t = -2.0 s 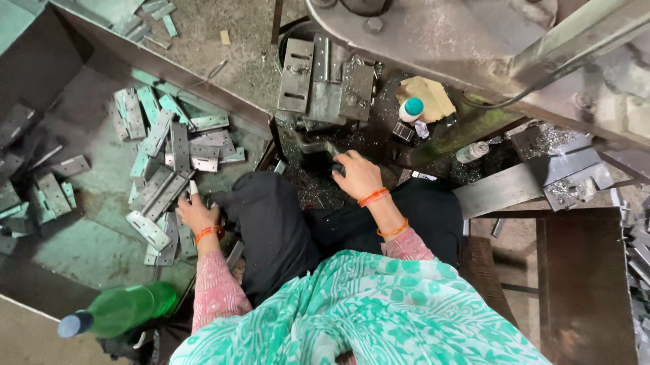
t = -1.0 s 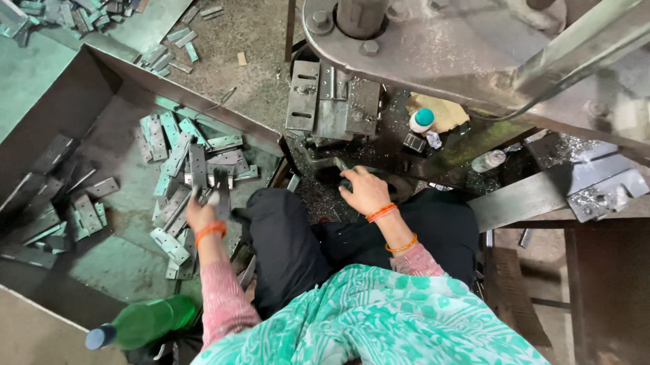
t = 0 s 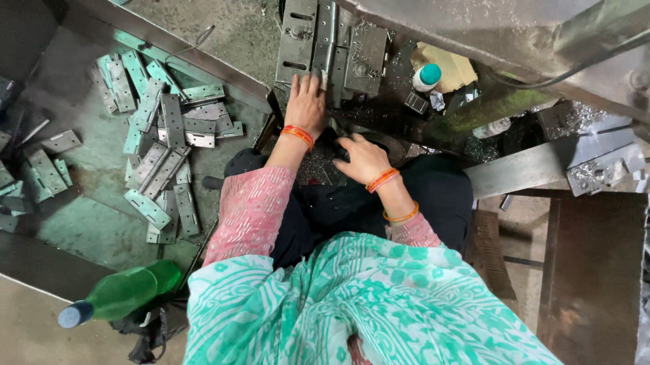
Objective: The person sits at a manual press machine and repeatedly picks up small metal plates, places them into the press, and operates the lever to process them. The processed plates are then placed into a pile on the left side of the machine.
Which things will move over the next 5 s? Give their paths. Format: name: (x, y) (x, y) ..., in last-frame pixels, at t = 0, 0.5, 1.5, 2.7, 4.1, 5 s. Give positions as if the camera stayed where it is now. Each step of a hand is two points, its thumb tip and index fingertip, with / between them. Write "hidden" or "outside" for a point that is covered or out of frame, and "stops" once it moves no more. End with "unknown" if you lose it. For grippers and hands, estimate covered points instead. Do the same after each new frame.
bent metal press lever with black knob: (338, 130) (339, 136) (343, 148) (341, 137) (340, 131) (339, 124)
steel hinge plate: (327, 67) (331, 66) (335, 39) (337, 29) (334, 33) (331, 66)
left hand: (322, 100)/(321, 76) (322, 88)/(328, 71) (327, 74)/(325, 62) (330, 57)/(331, 33) (330, 58)/(331, 37) (323, 92)/(325, 73)
right hand: (337, 164)/(339, 142) (343, 177)/(345, 157) (344, 188)/(342, 164) (345, 173)/(349, 150) (346, 168)/(348, 148) (345, 154)/(348, 136)

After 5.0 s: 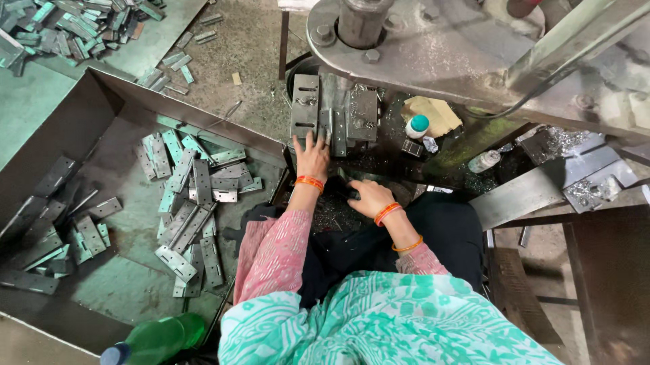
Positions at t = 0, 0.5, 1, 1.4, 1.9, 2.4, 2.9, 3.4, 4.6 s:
bent metal press lever with black knob: (342, 176) (343, 176) (342, 177) (342, 177) (342, 177) (342, 177) (343, 180) (346, 182) (341, 192)
steel hinge plate: (331, 131) (333, 138) (359, 148) (365, 147) (333, 146) (337, 127) (338, 136) (336, 126) (328, 126)
left hand: (326, 152)/(327, 137) (326, 147)/(327, 136) (339, 144)/(334, 137) (345, 144)/(344, 140) (318, 133)/(312, 119) (327, 145)/(325, 130) (343, 164)/(332, 136) (335, 152)/(332, 127) (329, 158)/(327, 137)
right hand: (351, 203)/(351, 187) (347, 203)/(351, 181) (370, 162)/(381, 148) (384, 158)/(389, 150) (355, 156)/(351, 156) (349, 165)/(346, 162) (355, 205)/(351, 188) (353, 214)/(351, 196) (350, 229)/(351, 214)

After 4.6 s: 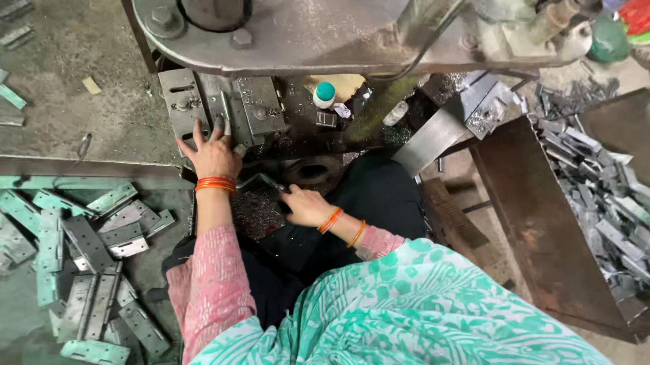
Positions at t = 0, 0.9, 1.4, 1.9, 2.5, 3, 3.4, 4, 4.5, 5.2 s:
bent metal press lever with black knob: (268, 181) (269, 173) (273, 175) (278, 181) (277, 181) (278, 184) (275, 176) (281, 184) (271, 169) (273, 167)
steel hinge plate: (226, 114) (230, 107) (231, 104) (232, 106) (233, 104) (234, 104) (231, 99) (227, 93) (225, 80) (222, 77)
left hand: (241, 149)/(230, 126) (241, 140)/(232, 113) (249, 137)/(233, 114) (252, 138)/(236, 114) (251, 138)/(238, 115) (253, 140)/(239, 120) (241, 128)/(232, 111) (234, 118)/(225, 99) (232, 104)/(229, 97) (234, 105)/(224, 95)
right hand: (290, 216)/(286, 200) (291, 205)/(283, 188) (296, 206)/(282, 189) (293, 214)/(287, 197) (292, 213)/(287, 196) (291, 211)/(285, 197) (297, 202)/(287, 185) (294, 214)/(283, 196) (295, 197)/(286, 178) (293, 196)/(285, 178)

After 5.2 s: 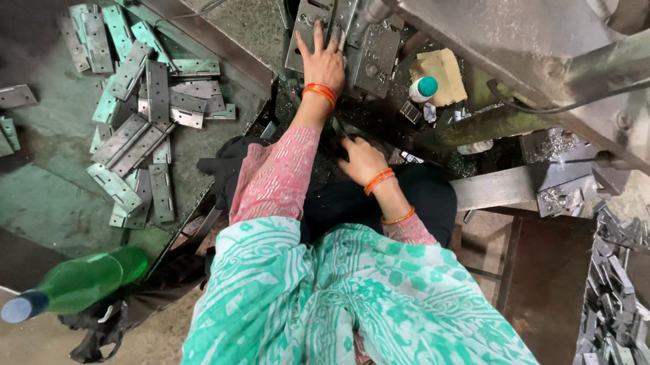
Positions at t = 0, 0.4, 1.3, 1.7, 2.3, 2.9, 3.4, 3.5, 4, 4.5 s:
bent metal press lever with black knob: (340, 130) (336, 154) (321, 111) (323, 112) (326, 119) (330, 126) (330, 126) (331, 127) (332, 136) (331, 147)
gray steel hinge plate: (162, 193) (162, 193) (154, 177) (157, 159) (155, 178) (309, 58) (338, 56) (339, 52) (339, 53) (341, 41)
left hand: (345, 54)/(340, 39) (346, 50)/(342, 30) (176, 180)/(154, 166) (168, 174)/(163, 168) (170, 176)/(136, 164) (316, 93)/(305, 63) (327, 98)/(349, 68) (325, 97)/(350, 66) (333, 80)/(327, 56) (334, 60)/(328, 44)
right hand: (342, 165)/(344, 145) (328, 182)/(330, 163) (337, 139)/(341, 123) (335, 144)/(337, 129) (328, 151)/(332, 136) (328, 158)/(331, 141) (329, 161)/(332, 142) (329, 162)/(334, 143) (329, 172)/(327, 150) (321, 182)/(323, 160)

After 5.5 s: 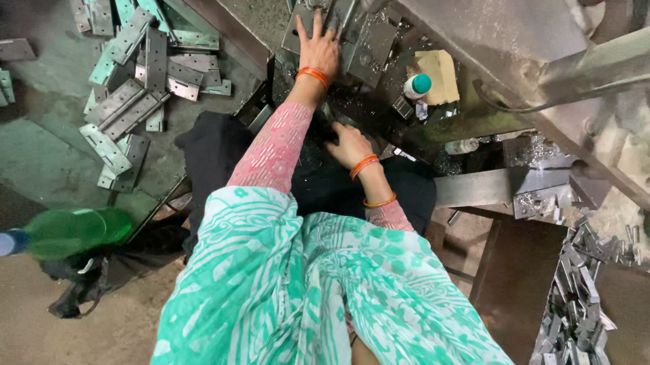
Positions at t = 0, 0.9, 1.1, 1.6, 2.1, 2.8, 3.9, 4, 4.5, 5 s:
bent metal press lever with black knob: (328, 116) (328, 119) (327, 116) (325, 115) (329, 116) (329, 116) (329, 121) (329, 113) (325, 133) (325, 134)
gray steel hinge plate: (345, 22) (346, 11) (337, 35) (334, 51) (353, 85) (335, 49) (340, 40) (342, 33) (343, 30) (349, 10)
left hand: (339, 42)/(341, 23) (342, 35)/(340, 19) (334, 71)/(331, 53) (324, 76)/(328, 61) (327, 81)/(327, 67) (329, 93)/(328, 60) (337, 63)/(339, 37) (337, 57)/(340, 32) (333, 47)/(337, 24) (342, 36)/(349, 13)
right hand: (327, 146)/(331, 127) (320, 150)/(322, 130) (322, 144)/(323, 123) (318, 140)/(326, 122) (358, 85)/(370, 63) (327, 100)/(332, 68) (325, 156)/(331, 132) (329, 146)/(334, 126) (317, 164)/(319, 140) (316, 162)/(319, 140)

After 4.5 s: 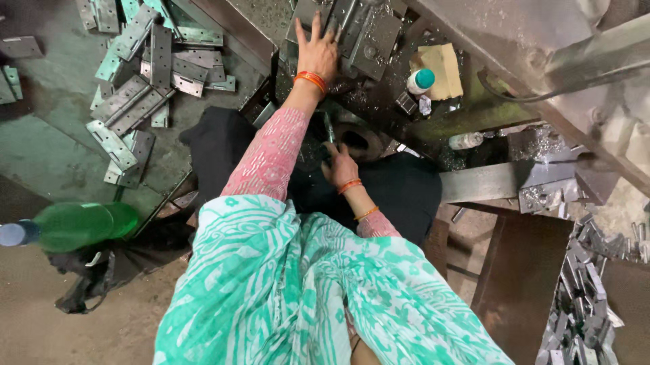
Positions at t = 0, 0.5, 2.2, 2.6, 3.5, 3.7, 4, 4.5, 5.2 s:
bent metal press lever with black knob: (329, 129) (329, 130) (323, 95) (325, 96) (328, 101) (330, 104) (332, 110) (331, 104) (335, 115)
gray steel hinge plate: (346, 25) (352, 6) hidden hidden hidden hidden hidden hidden hidden
shiny steel hinge plate: (112, 145) (112, 145) (112, 145) (118, 146) (140, 126) (192, 60) (336, 46) (342, 42) (343, 30)
left hand: (336, 43)/(340, 20) (344, 31)/(351, 9) (139, 116)/(118, 99) (148, 152)/(113, 128) (153, 126)/(106, 109) (206, 73)/(171, 39) (323, 50)/(314, 22) (328, 77)/(335, 49) (335, 55)/(336, 39)
right hand: (321, 160)/(323, 137) (320, 158)/(323, 136) (338, 128)/(341, 112) (338, 130)/(341, 115) (331, 136)/(334, 120) (328, 139)/(333, 123) (329, 143)/(332, 125) (329, 136)/(335, 120) (333, 150)/(336, 128)

